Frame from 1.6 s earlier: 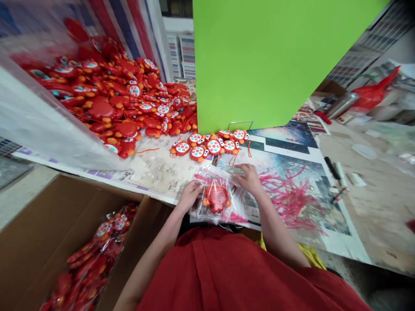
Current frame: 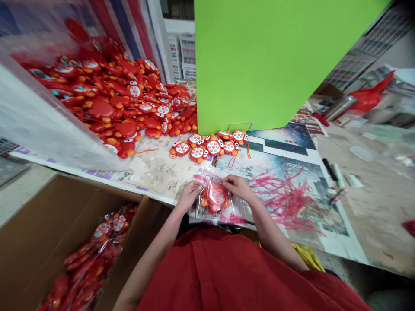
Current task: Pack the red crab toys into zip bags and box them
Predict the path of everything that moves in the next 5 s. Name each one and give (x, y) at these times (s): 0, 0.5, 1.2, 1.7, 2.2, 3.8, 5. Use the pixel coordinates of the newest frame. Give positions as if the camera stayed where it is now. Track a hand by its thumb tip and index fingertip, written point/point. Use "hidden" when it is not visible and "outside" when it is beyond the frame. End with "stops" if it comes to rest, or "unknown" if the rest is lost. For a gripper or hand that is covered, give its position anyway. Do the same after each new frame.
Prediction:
red crab toy: (215, 198) (216, 198) (215, 198) (209, 191) hidden hidden hidden
red crab toy: (197, 153) (197, 153) (197, 153) (197, 153) (197, 153) hidden (210, 189)
left hand: (203, 186)/(201, 187) (201, 187)/(201, 186) (201, 185)/(198, 188) (192, 181)/(189, 177) unknown

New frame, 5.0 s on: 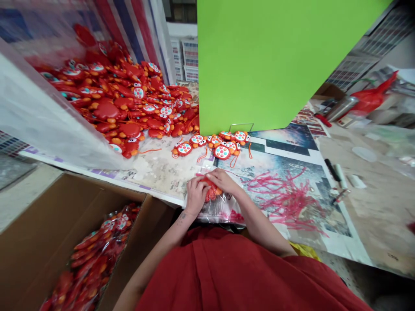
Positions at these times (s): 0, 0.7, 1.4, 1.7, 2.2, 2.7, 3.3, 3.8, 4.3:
red crab toy: (212, 188) (214, 200) (215, 200) (217, 204) (218, 206) (219, 205) (219, 205) (218, 201) (217, 200)
right hand: (208, 175)/(207, 181) (221, 178)/(214, 171) (219, 175)/(214, 171) (209, 183)/(203, 173) (211, 179)/(204, 173) (211, 184)/(205, 177) (216, 179)/(212, 175) (265, 174)/(262, 171) (232, 177)/(233, 182)

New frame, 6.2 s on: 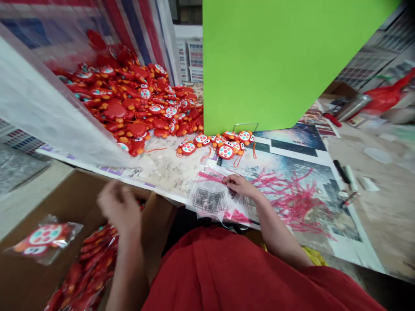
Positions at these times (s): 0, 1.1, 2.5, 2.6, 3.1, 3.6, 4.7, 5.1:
red crab toy: (226, 151) (223, 155) (218, 185) (219, 186) (217, 200) (218, 197) (222, 198) (221, 197)
clear plastic bag: (209, 197) (214, 195) (217, 201) (217, 202) (217, 196) (217, 195) (222, 194) (220, 194)
right hand: (228, 185)/(223, 183) (222, 161)/(222, 149) (220, 171)/(219, 175) (225, 172)/(223, 174) (227, 176)/(222, 168) (231, 172)/(225, 164) (240, 167)/(238, 163) (269, 170)/(267, 164)

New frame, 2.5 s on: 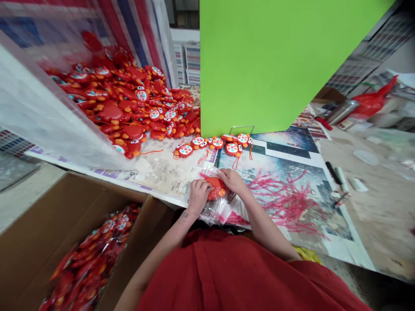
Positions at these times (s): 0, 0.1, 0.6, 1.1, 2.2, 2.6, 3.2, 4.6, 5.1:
red crab toy: (215, 187) (216, 188) (214, 202) (215, 199) (219, 200) (218, 199) (214, 197) hidden hidden
clear plastic bag: hidden hidden hidden hidden hidden hidden hidden (203, 195) (217, 199)
stack of clear plastic bags: (223, 210) (223, 210) (223, 210) (223, 210) (223, 210) (223, 210) (223, 210) (223, 210) (224, 201)
left hand: (212, 188)/(211, 187) (211, 187)/(212, 187) (210, 185)/(211, 187) (206, 184)/(206, 185) (208, 186)/(211, 181) (206, 186)/(205, 184) (204, 184)/(201, 182) unknown
right hand: (217, 173)/(216, 177) (222, 175)/(220, 176) (223, 179)/(219, 170) (228, 174)/(222, 167) (237, 169)/(234, 165) (264, 172)/(262, 166) (226, 182)/(224, 181) (221, 177)/(220, 170) (219, 179)/(216, 173)

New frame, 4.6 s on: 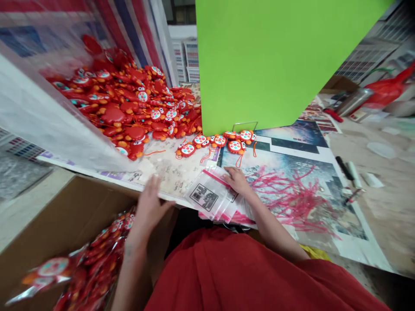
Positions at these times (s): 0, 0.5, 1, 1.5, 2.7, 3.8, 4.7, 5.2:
red crab toy: (235, 146) (235, 146) (235, 146) (233, 146) (240, 163) (223, 176) (220, 184) (222, 203)
clear plastic bag: (206, 194) (221, 198) (219, 198) (220, 197) (222, 200) (222, 202) (220, 207) (221, 198)
stack of clear plastic bags: (216, 200) (224, 203) (224, 203) (220, 214) stops
right hand: (224, 175)/(223, 169) (222, 178)/(219, 172) (219, 174)/(217, 171) (227, 142)/(231, 134) (240, 168)/(241, 156) (225, 176)/(224, 168) (230, 183)/(224, 174) (230, 176)/(226, 170)

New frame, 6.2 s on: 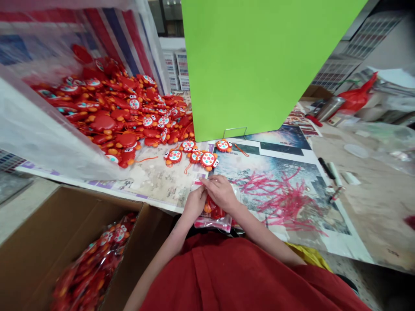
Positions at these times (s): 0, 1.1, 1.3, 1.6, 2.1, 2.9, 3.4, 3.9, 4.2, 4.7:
red crab toy: (215, 208) (215, 204) (214, 203) (214, 202) (215, 202) (214, 201) (209, 198) hidden hidden hidden
clear plastic bag: (214, 209) (213, 202) (213, 201) (213, 201) (213, 202) (212, 201) (208, 199) hidden hidden hidden
left hand: (206, 191)/(212, 190) (203, 189)/(203, 192) (202, 190)/(202, 189) (202, 190)/(203, 186) (202, 191)/(203, 186) (200, 190)/(198, 194) (194, 187)/(192, 183) unknown
right hand: (208, 186)/(199, 180) (224, 180)/(224, 183) (222, 184)/(220, 185) (225, 184)/(222, 180) (226, 186)/(221, 181) (226, 186)/(224, 188) (224, 183)/(220, 183) (222, 185)/(219, 183) (222, 185)/(219, 183) (202, 162)/(204, 149)

